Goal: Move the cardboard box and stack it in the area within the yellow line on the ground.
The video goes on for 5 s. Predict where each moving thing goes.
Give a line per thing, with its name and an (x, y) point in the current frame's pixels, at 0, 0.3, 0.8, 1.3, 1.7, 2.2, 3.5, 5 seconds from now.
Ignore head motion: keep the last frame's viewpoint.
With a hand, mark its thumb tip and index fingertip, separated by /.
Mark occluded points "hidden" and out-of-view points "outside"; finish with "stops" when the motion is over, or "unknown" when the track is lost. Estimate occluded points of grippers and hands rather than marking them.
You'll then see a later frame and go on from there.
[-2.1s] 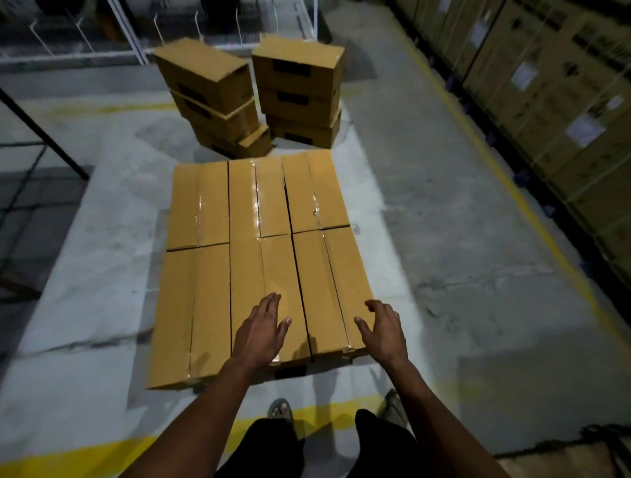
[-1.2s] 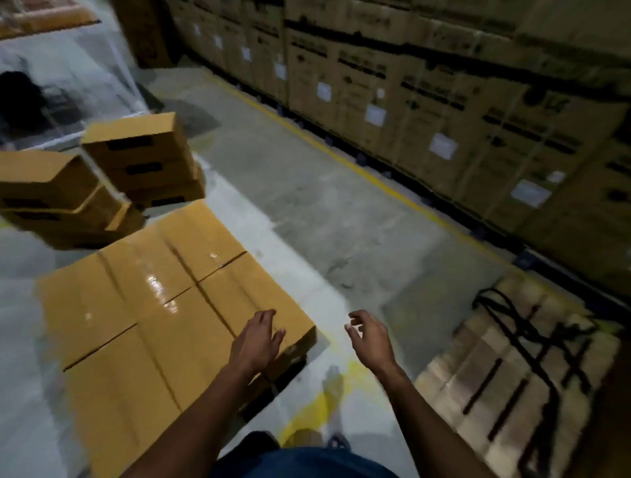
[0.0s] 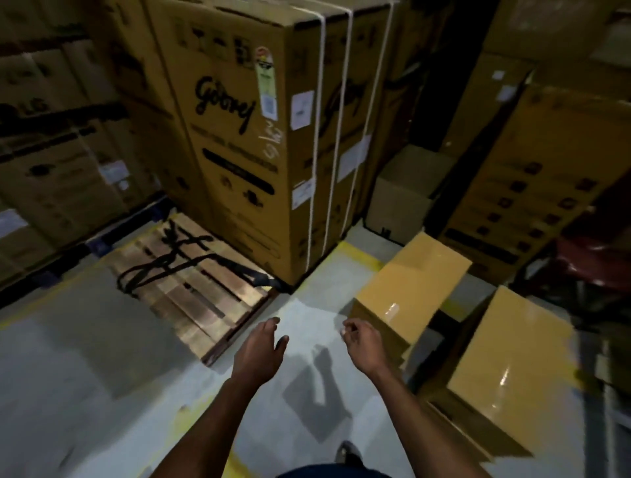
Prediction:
taped brown cardboard box: (411, 291) (411, 291) (411, 291) (411, 291) (411, 291) (409, 290) (450, 263) outside
left hand: (287, 335)/(278, 319) (338, 325)/(330, 310) (386, 306)/(380, 291) (390, 272)/(389, 262) (394, 262)/(393, 254) (393, 275)/(387, 262) (444, 221)/(430, 217) outside
right hand: (344, 331)/(343, 326) (399, 327)/(397, 324) (434, 325)/(434, 322) (430, 292)/(432, 292) (433, 285)/(435, 286) (428, 299)/(441, 303) (491, 253)/(503, 262) outside

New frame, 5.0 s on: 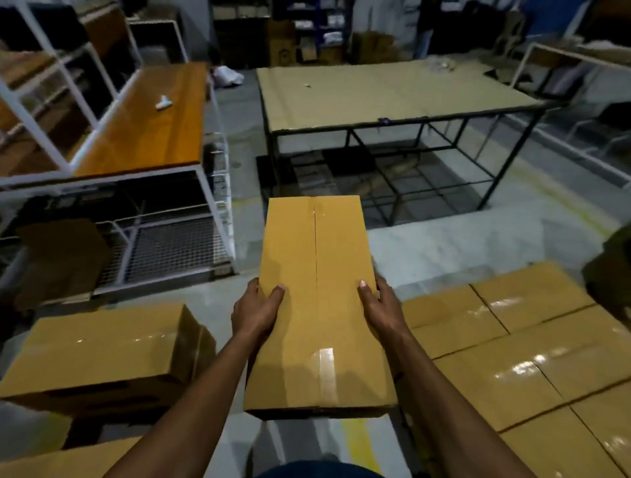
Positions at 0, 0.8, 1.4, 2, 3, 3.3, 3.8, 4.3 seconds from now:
taped brown cardboard box: (317, 301) (438, 283) (441, 269) (454, 278) (456, 303) (457, 305) (456, 310) (452, 306)
left hand: (282, 281)/(265, 278) (417, 251)/(408, 248) (426, 238)/(425, 237) (436, 248)/(435, 250) (438, 280)/(447, 277) (407, 283)/(410, 290) (378, 315)/(381, 308) (377, 315)/(375, 311)
right hand: (361, 279)/(366, 271) (491, 292)/(504, 295) (481, 287)/(497, 297) (490, 292)/(495, 305) (474, 325)/(488, 332) (471, 326)/(486, 333) (462, 327)/(473, 342) (458, 323)/(469, 334)

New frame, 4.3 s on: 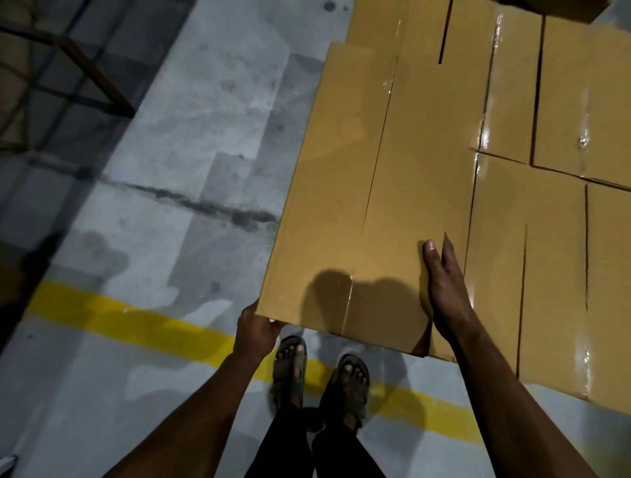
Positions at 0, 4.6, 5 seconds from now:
right hand: (430, 242)/(443, 229) (435, 174)/(455, 176) (436, 172)/(451, 179)

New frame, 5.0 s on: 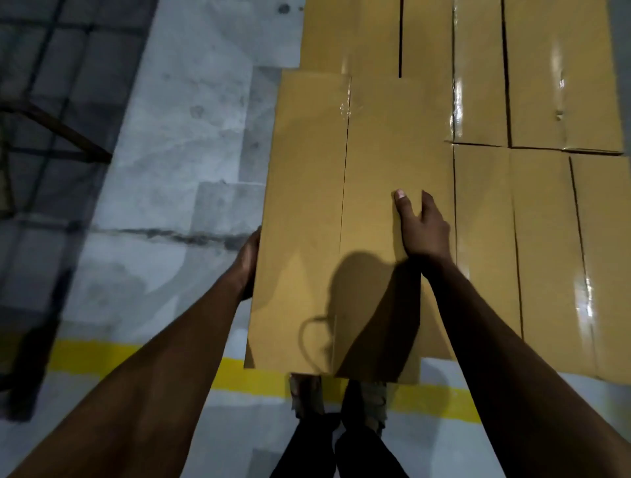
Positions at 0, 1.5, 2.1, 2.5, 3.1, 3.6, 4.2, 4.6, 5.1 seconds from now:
taped brown cardboard box: (342, 222) (346, 245) stops
left hand: (272, 226)/(291, 238) (406, 436)/(421, 391) unknown
right hand: (402, 191)/(422, 190) outside unknown

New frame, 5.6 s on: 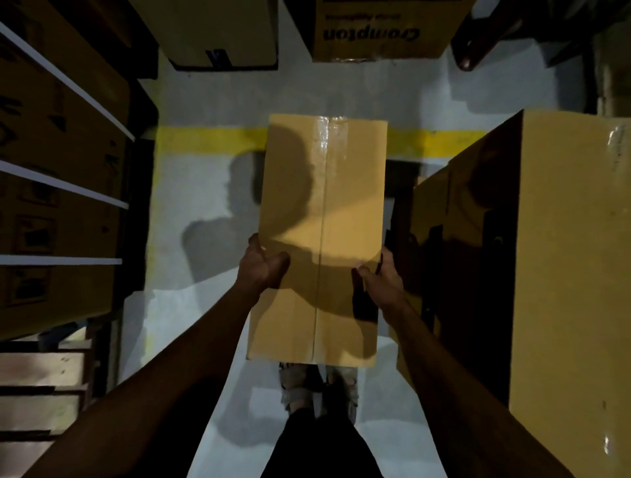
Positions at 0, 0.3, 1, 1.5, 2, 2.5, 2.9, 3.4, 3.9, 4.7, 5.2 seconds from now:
taped brown cardboard box: (319, 239) (318, 243) (259, 331) outside hidden hidden hidden hidden hidden outside outside
left hand: (291, 254)/(268, 233) (279, 258)/(252, 234) unknown
right hand: (359, 262)/(375, 245) (370, 272)/(387, 248) unknown

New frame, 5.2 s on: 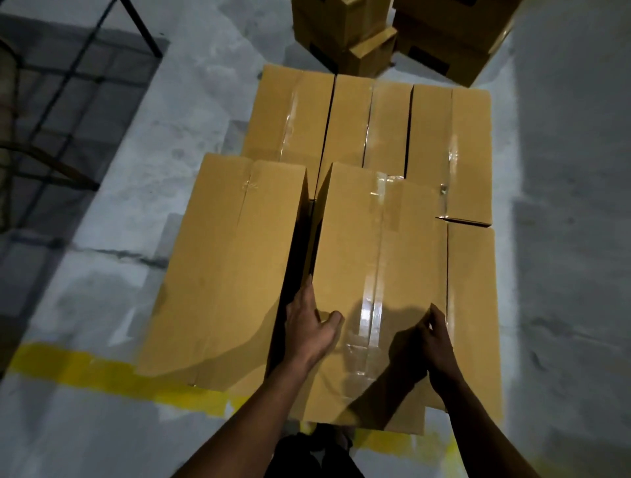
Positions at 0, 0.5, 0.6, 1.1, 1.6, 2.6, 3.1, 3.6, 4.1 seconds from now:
taped brown cardboard box: (375, 294) (350, 291) (348, 291) (343, 287) stops
left hand: (339, 311)/(308, 275) (308, 366)/(275, 317) (296, 377)/(258, 331) (271, 407)/(256, 347) (268, 407)/(255, 348) (290, 428)/(284, 411) (318, 382)/(330, 374) (319, 381)/(337, 371) (328, 389)/(346, 387)
right hand: (420, 324)/(427, 304) (397, 325)/(413, 310) (391, 330)/(408, 317) (388, 334)/(400, 320) (390, 333)/(402, 318) (390, 334)/(404, 318) (390, 332)/(403, 315) (392, 335)/(404, 315) (392, 337)/(404, 317)

